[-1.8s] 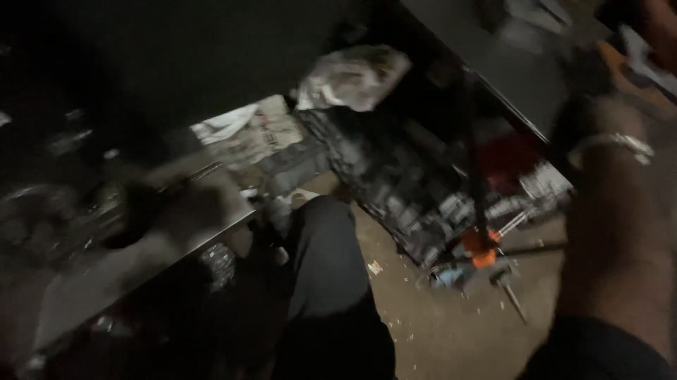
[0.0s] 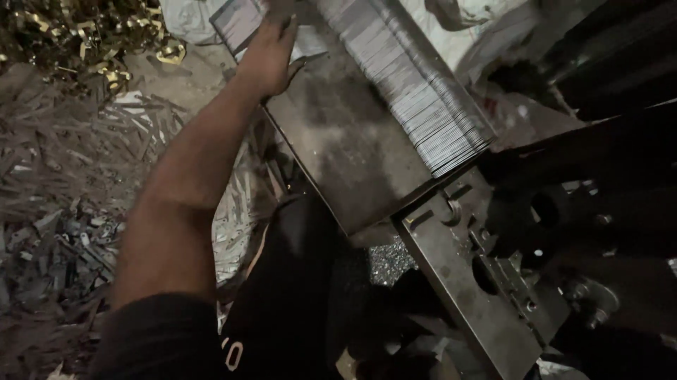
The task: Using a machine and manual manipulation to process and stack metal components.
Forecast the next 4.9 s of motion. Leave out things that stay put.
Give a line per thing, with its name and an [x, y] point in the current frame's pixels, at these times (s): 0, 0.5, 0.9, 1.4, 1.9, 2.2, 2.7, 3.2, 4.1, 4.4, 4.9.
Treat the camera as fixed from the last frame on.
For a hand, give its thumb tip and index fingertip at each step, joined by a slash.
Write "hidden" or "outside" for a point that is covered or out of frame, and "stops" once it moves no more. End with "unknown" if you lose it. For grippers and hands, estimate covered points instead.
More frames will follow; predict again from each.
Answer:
stack of metal plates: [301, 42] [309, 41] [348, 121] [366, 165] [350, 163] [341, 158] [333, 157] [336, 157] [444, 143] [483, 173] [476, 176]
left hand: [299, 59]/[291, 15] [311, 62]/[289, 20] [348, 129]/[335, 108] [372, 182]/[363, 139] [359, 169]/[373, 132] [360, 157]/[375, 143] [362, 158]/[370, 152] [366, 154]/[375, 154] [438, 181]/[445, 165] [455, 216]/[468, 202] [463, 216]/[459, 206]

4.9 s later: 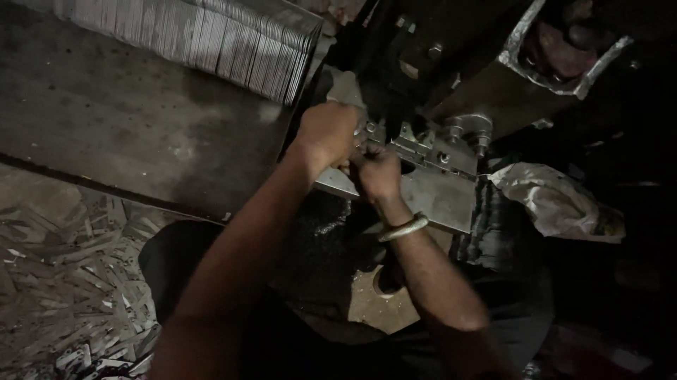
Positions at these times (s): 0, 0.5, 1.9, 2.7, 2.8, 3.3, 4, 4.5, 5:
notched gray metal plate: hidden hidden [398, 162] [395, 170] [389, 166] [402, 191] [406, 184] [438, 204] [467, 166]
notched gray metal plate: hidden hidden hidden hidden hidden hidden [361, 124] [410, 179] [412, 171]
left hand: [360, 142]/[351, 135] [347, 153]/[354, 99] [387, 208]/[397, 183] [387, 213]/[394, 194] [388, 212]/[392, 193] [350, 167]/[346, 138] [344, 165]/[351, 154] [383, 217]/[403, 192] [396, 213]/[406, 187]
right hand: [349, 150]/[347, 149] [402, 223]/[409, 216] [425, 228]/[430, 224] [415, 203]/[413, 180] [406, 204]/[401, 175] [409, 193]/[404, 198] [412, 168]/[400, 175] [447, 199]/[443, 197] [462, 163]/[468, 160]

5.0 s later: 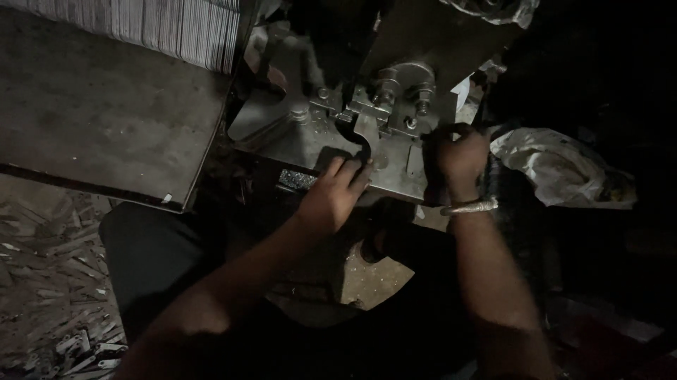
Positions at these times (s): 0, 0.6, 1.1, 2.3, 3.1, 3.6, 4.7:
notched gray metal plate: [371, 142] [366, 133] [366, 157] [436, 142] [438, 133] [438, 133] hidden
notched gray metal plate: hidden hidden hidden [372, 139] [373, 130] [376, 150] [387, 152]
left hand: [362, 190]/[370, 161] [369, 191]/[371, 165] [280, 133]/[275, 110] [365, 183]/[370, 157] [367, 183]/[372, 159] [290, 122]/[290, 91] [338, 174]/[350, 156]
right hand: [440, 130]/[447, 126] [377, 176]/[370, 154] [379, 139]/[368, 153] [449, 134]/[451, 135] [377, 177]/[369, 139] [386, 137]/[376, 154] [406, 152]/[401, 148]

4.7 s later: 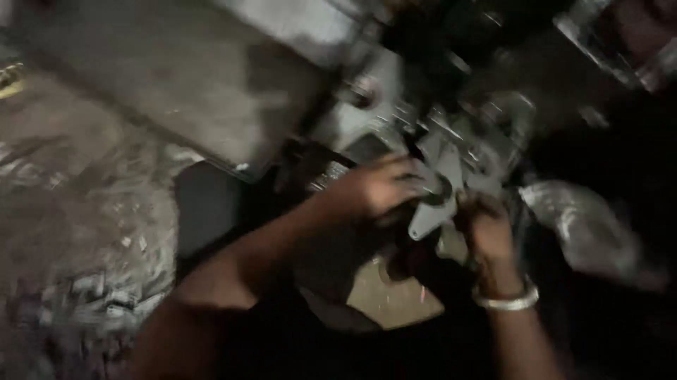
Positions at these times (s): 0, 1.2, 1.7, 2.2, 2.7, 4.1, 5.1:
notched gray metal plate: [425, 164] hidden hidden [430, 183] [465, 202] hidden [503, 195]
notched gray metal plate: hidden hidden hidden hidden [436, 170] [434, 191] [442, 204]
left hand: [405, 202]/[420, 188] [425, 215]/[431, 201] [392, 138]/[398, 107] [383, 151]/[390, 130] [406, 211]/[420, 188] [407, 187]/[414, 137] [404, 220]/[420, 202]
right hand: [466, 198]/[461, 192] [415, 216]/[413, 190] unknown

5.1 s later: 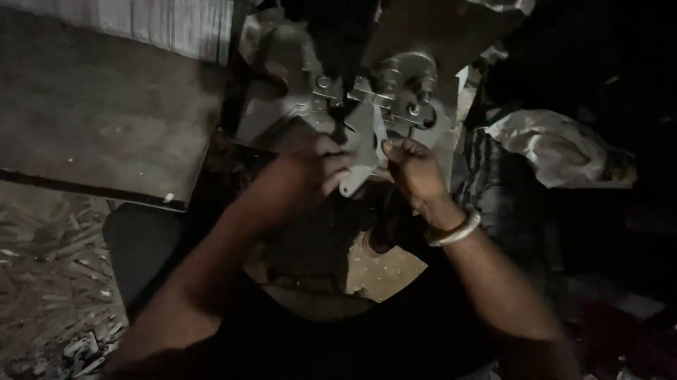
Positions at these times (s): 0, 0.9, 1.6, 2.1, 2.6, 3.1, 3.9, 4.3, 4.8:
notched gray metal plate: [372, 151] [441, 126] [433, 133] [433, 133] [433, 133] hidden hidden hidden hidden
notched gray metal plate: [358, 132] [371, 129] [358, 181] [366, 151] [361, 148] [440, 130] [434, 118] stops
notched gray metal plate: hidden hidden hidden hidden [344, 133] [369, 131] [371, 134] [367, 155] [365, 147]
left hand: [342, 177]/[353, 154] [363, 177]/[364, 151] [309, 161]/[305, 136] [274, 121]/[279, 96] [329, 190]/[343, 163] [367, 180]/[368, 155] [365, 183]/[366, 161] [277, 116]/[263, 92] [271, 121]/[273, 85]
right hand: [391, 143]/[385, 149] [451, 121]/[460, 113] [368, 168]/[364, 177] [378, 126]/[368, 136] [374, 134]/[364, 141] [451, 121]/[452, 123] [375, 179]/[371, 148] [376, 138]/[368, 155] [375, 127]/[364, 139]

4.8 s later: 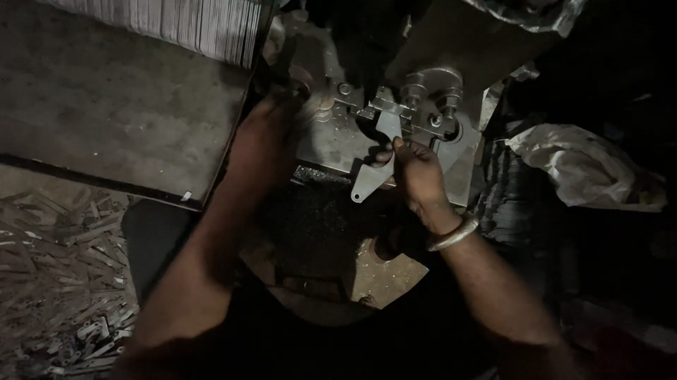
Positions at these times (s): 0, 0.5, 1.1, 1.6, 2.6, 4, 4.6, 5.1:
notched gray metal plate: [386, 156] [390, 156] [429, 149] [423, 147] [460, 140] [459, 132] stops
rust-stained notched metal plate: hidden hidden hidden hidden [310, 90] [387, 135] [379, 172] [381, 155]
left hand: [298, 128]/[302, 94] [296, 109]/[301, 92] [279, 149]/[287, 133] [288, 194]/[279, 189] [299, 133]/[303, 97] [378, 186]/[383, 160] [336, 155]/[334, 120] [297, 127]/[295, 111]
right hand: [397, 138]/[385, 149] [403, 148]/[395, 152] [439, 148]/[436, 152] [432, 144]/[430, 146] [469, 127]/[472, 122] [411, 152]/[417, 136] [385, 174]/[384, 175] [391, 135]/[383, 145]

